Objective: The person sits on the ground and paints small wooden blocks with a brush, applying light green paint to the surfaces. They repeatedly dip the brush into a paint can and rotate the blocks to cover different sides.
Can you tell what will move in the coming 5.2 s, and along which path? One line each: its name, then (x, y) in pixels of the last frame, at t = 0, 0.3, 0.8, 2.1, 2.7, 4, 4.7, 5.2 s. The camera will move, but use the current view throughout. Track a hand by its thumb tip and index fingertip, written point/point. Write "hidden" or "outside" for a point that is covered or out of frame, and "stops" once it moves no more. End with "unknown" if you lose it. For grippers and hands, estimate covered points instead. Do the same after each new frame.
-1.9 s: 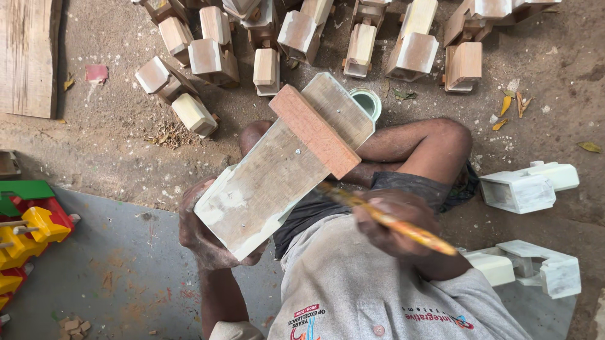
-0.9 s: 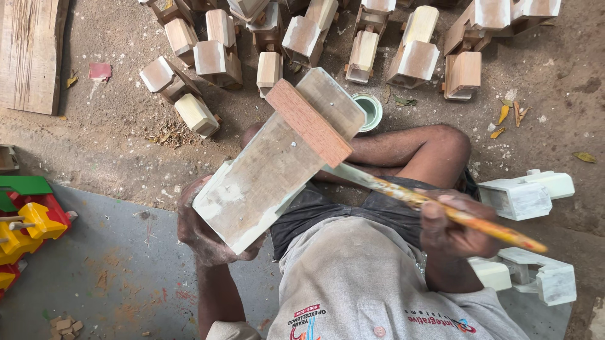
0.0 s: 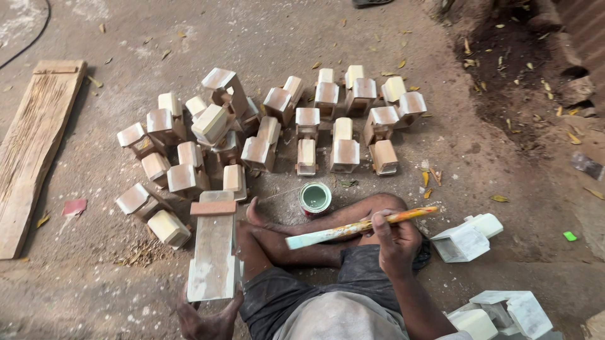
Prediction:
partly painted wooden toy truck: (215, 247) (220, 250) (234, 235) (245, 224) (252, 221) (249, 260) (227, 267) (223, 265)
orange-handled paintbrush: (363, 227) (345, 223) (298, 227) (280, 196) (272, 198) (255, 229) (326, 179) (318, 194)
left hand: (237, 286)/(187, 283) (243, 284)/(197, 283) (261, 276)/(206, 278) (275, 256)/(246, 257) (258, 276)/(192, 258) (248, 291)/(216, 246) (225, 304)/(181, 267) (223, 304)/(175, 268)
right hand: (378, 220)/(378, 214) (358, 213)/(353, 212) (281, 223)/(282, 227) (246, 214)/(276, 192) (252, 239)/(267, 197) (265, 269)/(256, 233) (322, 179)/(328, 176) (309, 194)/(315, 191)

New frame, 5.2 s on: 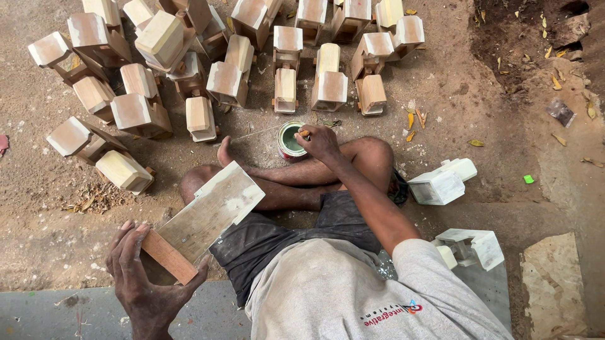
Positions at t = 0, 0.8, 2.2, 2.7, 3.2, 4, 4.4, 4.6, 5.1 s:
partly painted wooden toy truck: (203, 222) (200, 223) (212, 225) (191, 260) (194, 290) (191, 288) (190, 287) (186, 291) (186, 295)
orange-handled paintbrush: (302, 136) (330, 128) (352, 160) (367, 185) (344, 239) (327, 238) (333, 238) (355, 225) (325, 245)
left hand: (206, 261)/(145, 229) (204, 263)/(143, 232) (213, 262)/(146, 232) (170, 309)/(97, 262) outside/(75, 303) outside/(67, 304) outside/(67, 304) outside/(61, 309) outside/(58, 318)
right hand: (292, 135)/(299, 132) (331, 121)/(336, 127) (383, 159)/(376, 154) (400, 184)/(395, 175) (342, 238)/(344, 229) (323, 243)/(321, 233) (330, 243)/(330, 231) (349, 226)/(351, 217) (330, 248)/(327, 238)

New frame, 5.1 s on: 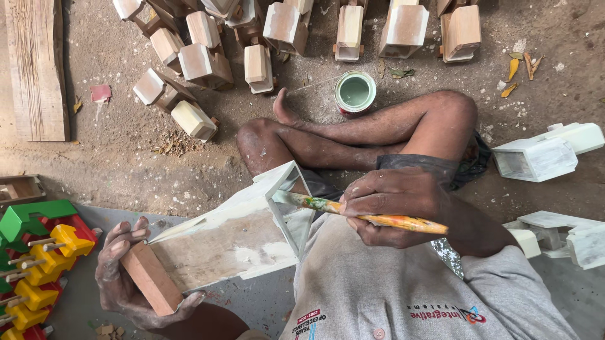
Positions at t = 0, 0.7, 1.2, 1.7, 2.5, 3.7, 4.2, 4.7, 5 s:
orange-handled paintbrush: (359, 212) (419, 196) (356, 200) (384, 210) (431, 209) (424, 181) (430, 195) (422, 207) (386, 211)
left hand: (200, 286)/(119, 241) (197, 288)/(116, 244) (201, 290)/(117, 247) (198, 291)/(116, 246) (202, 289)/(116, 250) (203, 299)/(123, 247) (204, 296)/(122, 247) (206, 293)/(120, 246) (203, 289)/(117, 244)
right hand: (366, 217)/(362, 206) (407, 191)/(408, 186) (349, 205)/(345, 193) (387, 221)/(384, 206) (412, 224)/(407, 206) (412, 186)/(416, 171) (421, 197)/(425, 185) (417, 185)/(434, 174) (391, 207)/(397, 180)

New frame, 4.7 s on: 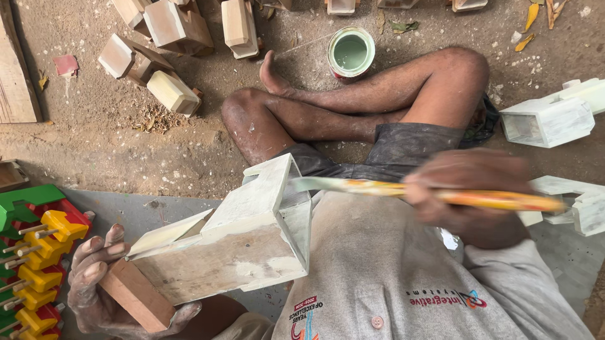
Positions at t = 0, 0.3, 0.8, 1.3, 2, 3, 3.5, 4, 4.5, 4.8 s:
partly painted wooden toy truck: (216, 247) (217, 244) (214, 242) (214, 243) (211, 242) (204, 241) (187, 253) (189, 249) (189, 243) (188, 238)
orange-handled paintbrush: (427, 194) (389, 203) (420, 206) (382, 206) (399, 190) (434, 194) (369, 171) (378, 171) (406, 161) (353, 166)
left hand: (197, 298)/(94, 263) (194, 295)/(90, 259) (192, 294)/(87, 258) (194, 293)/(92, 259) (190, 294)/(85, 257) (184, 295)/(85, 255) (175, 298)/(86, 255) (175, 290)/(89, 249) (171, 288)/(87, 243) (176, 285)/(85, 242)
right hand: (422, 168)/(443, 158) (395, 198)/(402, 169) (409, 198)/(419, 191) (376, 211)/(376, 196) (414, 204)/(416, 175) (430, 184)/(431, 185) (351, 171)/(359, 170) (378, 173)/(377, 167) (418, 153)/(417, 154) (361, 170)/(356, 156)

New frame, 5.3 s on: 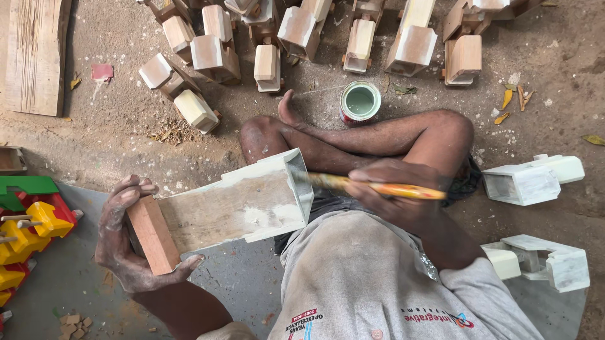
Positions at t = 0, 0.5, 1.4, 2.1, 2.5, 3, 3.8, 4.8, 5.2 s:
partly painted wooden toy truck: (225, 208) (225, 205) (227, 196) (224, 196) (224, 192) (246, 139) (270, 137) (281, 151) (292, 156)
orange-handled paintbrush: (367, 186) (392, 190) (390, 176) (422, 179) (436, 166) (454, 134) (435, 141) (416, 147) (409, 142)
left hand: (203, 251)/(133, 191) (203, 247)/(137, 190) (204, 240)/(143, 182) (199, 239)/(136, 178) (197, 234)/(136, 174) (206, 190)/(185, 145) (241, 179)/(252, 151) (256, 185)/(273, 166) (269, 186)/(293, 169)
right hand: (374, 193)/(368, 182) (415, 189)/(411, 185) (409, 175)/(409, 171) (419, 183)/(424, 171) (435, 169)/(439, 159) (484, 145)/(489, 138) (474, 157)/(475, 148) (455, 160)/(456, 147) (450, 156)/(451, 143)

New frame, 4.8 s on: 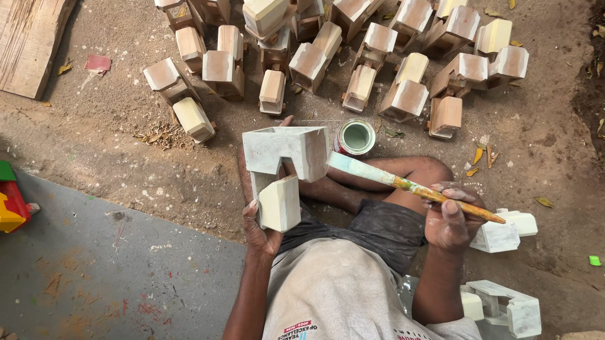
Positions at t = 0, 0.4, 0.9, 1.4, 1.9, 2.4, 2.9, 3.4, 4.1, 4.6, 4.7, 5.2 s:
partly painted wooden toy truck: (282, 175) (290, 181) (294, 182) (277, 187) (279, 187) (279, 188) (280, 189) (281, 187) stops
orange-handled paintbrush: (416, 189) (409, 184) (415, 170) (380, 142) (365, 138) (384, 138) (403, 144) (425, 147) (362, 204) (360, 201) (354, 202) (343, 203)
left hand: (254, 205)/(270, 188) (266, 207)/(288, 194) (268, 208)/(291, 197) (261, 211)/(291, 196) (260, 211)/(291, 198) (263, 211)/(291, 197) (264, 212)/(290, 198) (265, 211)/(291, 196) (260, 210)/(293, 197) stops
right hand: (451, 206)/(452, 195) (445, 201)/(446, 190) (444, 189)/(445, 179) (381, 143)/(383, 137) (358, 135)/(359, 133) (385, 139)/(387, 134) (409, 141)/(410, 142) (443, 142)/(441, 148) (381, 220)/(384, 212) (373, 223)/(376, 215) (365, 230)/(366, 218) (354, 235)/(352, 220)

